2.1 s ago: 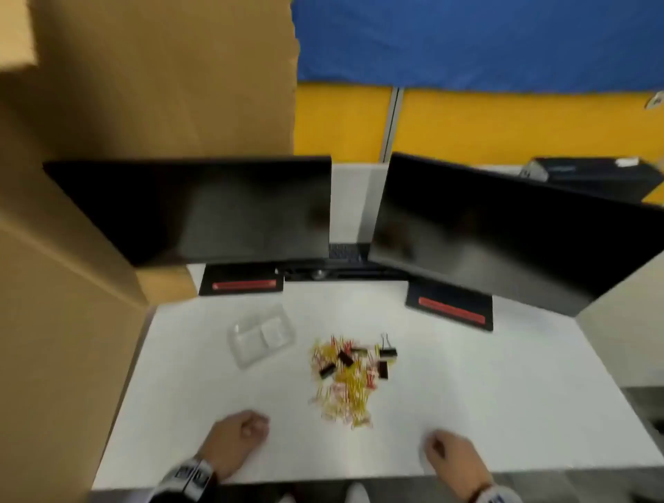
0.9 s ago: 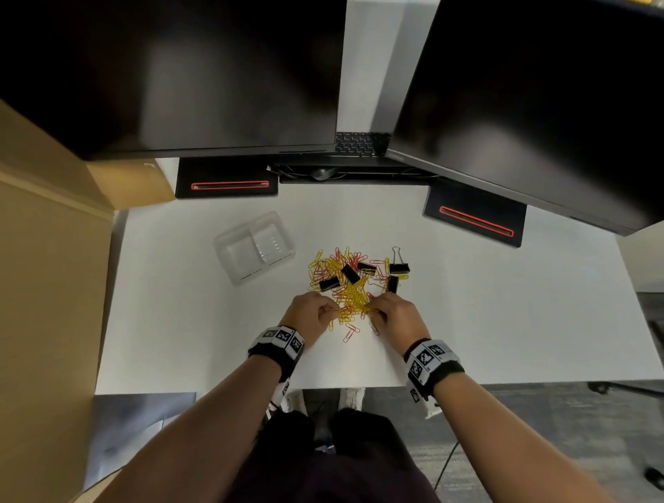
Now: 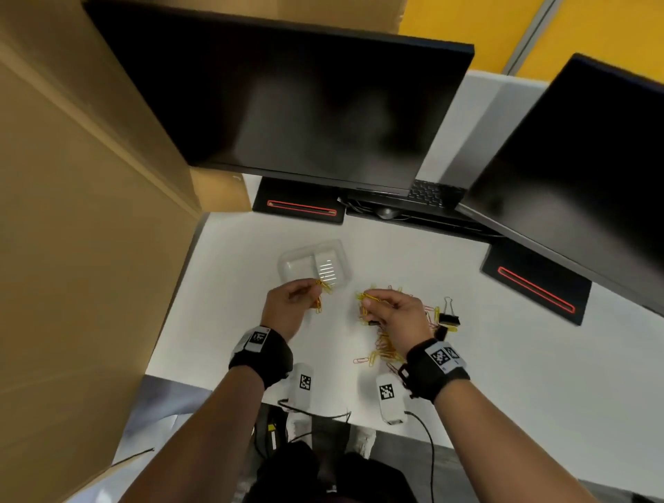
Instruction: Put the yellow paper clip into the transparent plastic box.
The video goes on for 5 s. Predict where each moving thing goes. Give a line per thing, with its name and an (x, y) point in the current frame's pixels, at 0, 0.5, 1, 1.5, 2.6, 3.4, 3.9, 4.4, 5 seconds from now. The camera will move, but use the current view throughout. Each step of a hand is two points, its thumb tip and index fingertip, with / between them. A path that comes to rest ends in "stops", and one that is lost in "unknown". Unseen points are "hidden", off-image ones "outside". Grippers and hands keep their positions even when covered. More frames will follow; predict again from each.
bunch of yellow paper clips: (321, 289) (298, 263) (301, 273) (301, 273) (301, 273) (301, 273) hidden hidden hidden
bunch of yellow paper clips: (365, 299) (312, 265) hidden hidden hidden hidden hidden hidden hidden
bunch of yellow and red paper clips: hidden hidden hidden hidden (374, 337) (327, 288) (289, 256) hidden hidden
bunch of yellow and red paper clips: hidden hidden hidden hidden (421, 353) (389, 299) (311, 272) hidden hidden
left hand: (318, 291)/(320, 286) (300, 259)/(299, 255) (299, 253)/(303, 253) (387, 356)/(393, 347) (378, 343)/(380, 335) (332, 295)/(329, 285) (295, 258)/(292, 252) (298, 252)/(300, 246) (383, 364)/(394, 351)
right hand: (365, 302)/(366, 294) (310, 270)/(312, 265) (329, 271)/(322, 264) (421, 363)/(409, 346) (424, 356)/(422, 353) (390, 300)/(391, 293) (309, 270)/(312, 266) (312, 275)/(304, 270) (417, 362)/(403, 349)

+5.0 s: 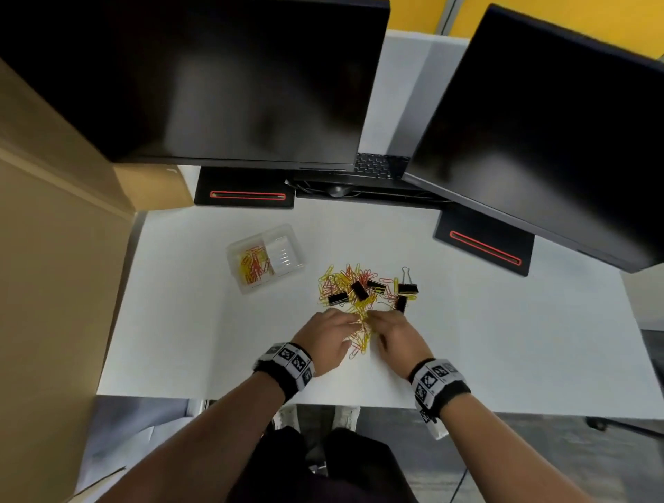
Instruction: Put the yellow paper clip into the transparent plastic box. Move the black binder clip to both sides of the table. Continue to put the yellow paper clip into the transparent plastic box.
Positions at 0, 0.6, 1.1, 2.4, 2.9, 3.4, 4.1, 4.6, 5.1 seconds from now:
black binder clip: (337, 299) (337, 299) (337, 299) hidden hidden (337, 298) (340, 299) (292, 297) (292, 297)
black binder clip: (400, 304) (400, 304) (400, 304) (400, 304) (400, 304) (405, 304) (422, 308) (444, 310) (445, 311)
left hand: (347, 342)/(357, 328) (346, 362)/(335, 309) (341, 322)/(343, 321) (241, 244)/(241, 242) (251, 246)/(248, 247) (337, 306)/(336, 290) (344, 306)/(339, 296) (300, 303)/(290, 296) (352, 361)/(344, 316)
right hand: (380, 334)/(365, 325) (362, 365)/(374, 317) (379, 343)/(371, 336) (264, 261)/(265, 255) (286, 270)/(275, 265) (397, 316)/(400, 294) (413, 315)/(418, 297) (438, 316)/(446, 301) (364, 359)/(370, 318)

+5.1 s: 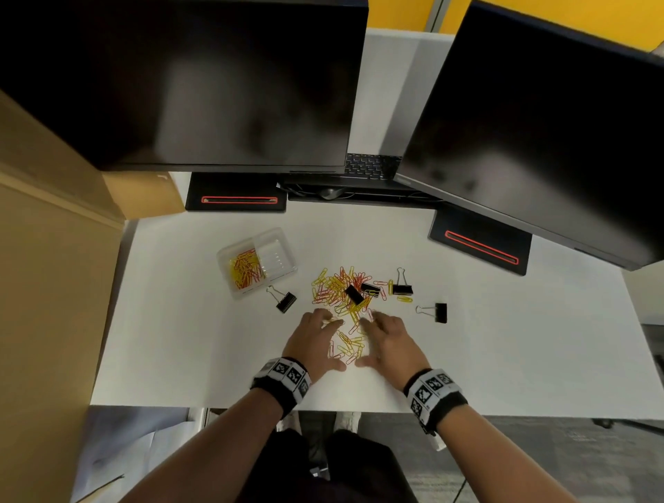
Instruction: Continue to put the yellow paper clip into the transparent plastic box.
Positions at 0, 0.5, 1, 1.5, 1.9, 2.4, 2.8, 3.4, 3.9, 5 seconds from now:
left hand: (346, 366)/(339, 320) (340, 326)/(342, 322) (320, 303)/(319, 299) (230, 251)/(228, 249) (235, 253)/(235, 247) (324, 314)/(323, 306) (341, 340)/(338, 323) (340, 354)/(332, 321) (339, 357)/(321, 312) (338, 330)/(338, 325)
right hand: (358, 364)/(364, 322) (382, 343)/(375, 344) (369, 308)/(366, 301) (256, 266)/(252, 261) (254, 265)/(245, 254) (376, 313)/(372, 306) (377, 338)/(368, 328) (368, 346)/(361, 328) (368, 344)/(367, 321) (373, 331)/(369, 330)

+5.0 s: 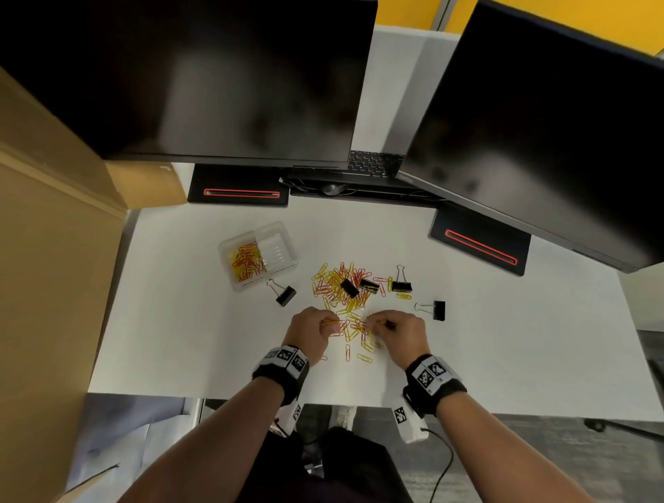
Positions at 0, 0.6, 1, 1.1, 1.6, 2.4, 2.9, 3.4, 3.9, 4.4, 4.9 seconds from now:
bunch of yellow and red paper clips: hidden hidden hidden hidden hidden hidden hidden hidden hidden (333, 332) (279, 274)
bunch of yellow and red paper clips: hidden hidden hidden hidden hidden hidden hidden hidden hidden (361, 336) (320, 272)
left hand: (336, 324)/(337, 320) (237, 245)/(235, 242) (233, 241)/(233, 240) (232, 238)/(233, 242) (293, 279)/(294, 278) (330, 317)/(323, 292) (335, 335)/(333, 318) (331, 366)/(324, 315) (346, 353)/(342, 323) (340, 331)/(337, 325) (287, 274)/(286, 272)
right hand: (372, 326)/(368, 324) (275, 255)/(276, 250) (247, 258)/(238, 252) (247, 261)/(236, 250) (337, 276)/(328, 270) (409, 320)/(400, 307) (370, 336)/(358, 314) (366, 356)/(373, 325) (358, 347)/(352, 334) (368, 334)/(363, 333) (318, 277)/(322, 272)

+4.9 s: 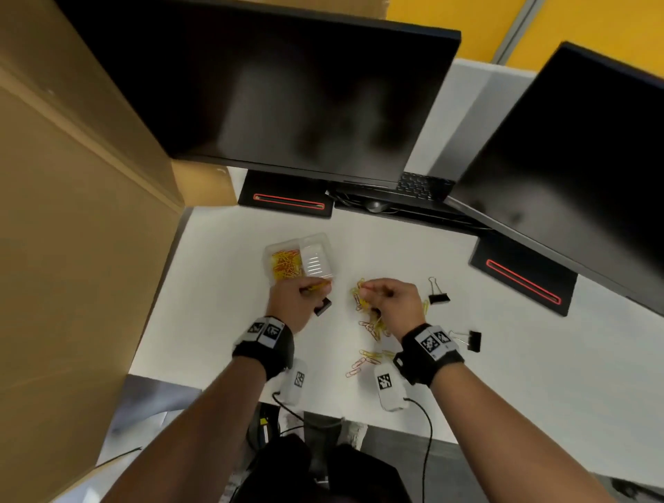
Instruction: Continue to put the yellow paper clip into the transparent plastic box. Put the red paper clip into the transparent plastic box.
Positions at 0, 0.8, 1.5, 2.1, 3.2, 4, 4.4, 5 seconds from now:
black binder clip: (381, 308) (381, 308) (381, 308) (377, 312) (339, 326) hidden hidden hidden
black binder clip: (403, 312) (403, 312) (403, 312) (405, 320) (401, 329) (448, 351) hidden hidden
heap of red and yellow paper clips: (380, 306) (380, 306) (380, 306) (380, 306) (380, 306) (380, 306) (383, 307) (385, 342)
left hand: (329, 286)/(329, 283) (281, 250)/(283, 241) (371, 327)/(372, 309) (378, 314)/(380, 303) (344, 328)/(338, 321) (357, 324)/(356, 312) (368, 290)/(371, 268) (379, 325)/(378, 301)
right hand: (360, 292)/(363, 288) (302, 265)/(292, 256) (413, 335)/(412, 321) (402, 328)/(408, 321) (396, 332)/(403, 325) (453, 354)/(454, 349) (417, 312)/(410, 288) (422, 323)/(416, 307)

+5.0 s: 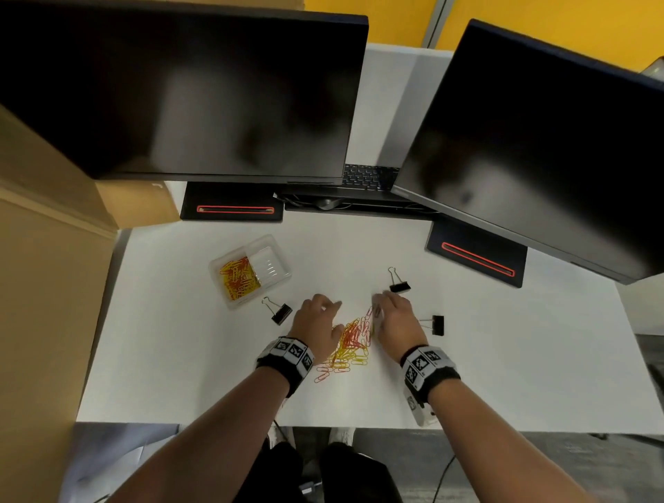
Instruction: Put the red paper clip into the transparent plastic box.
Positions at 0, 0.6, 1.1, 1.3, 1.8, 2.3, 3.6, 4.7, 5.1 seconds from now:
bunch of yellow paper clips: hidden hidden (336, 325) (335, 320) (316, 302) (230, 263) hidden hidden hidden
bunch of red paper clips: hidden hidden (367, 326) (372, 320) (348, 294) (261, 265) hidden hidden hidden
left hand: (342, 325)/(339, 300) (344, 356)/(345, 325) (338, 326)/(341, 321) (339, 325)/(339, 318) (317, 306)/(319, 297) (233, 265)/(234, 258) (337, 341)/(347, 325) (342, 343)/(344, 315) (337, 329)/(339, 325)
right hand: (383, 317)/(377, 301) (361, 346)/(354, 327) (371, 328)/(365, 323) (373, 326)/(370, 318) (347, 304)/(350, 293) (258, 276)/(260, 267) (362, 342)/(348, 326) (366, 348)/(358, 336) (379, 342)/(364, 338)

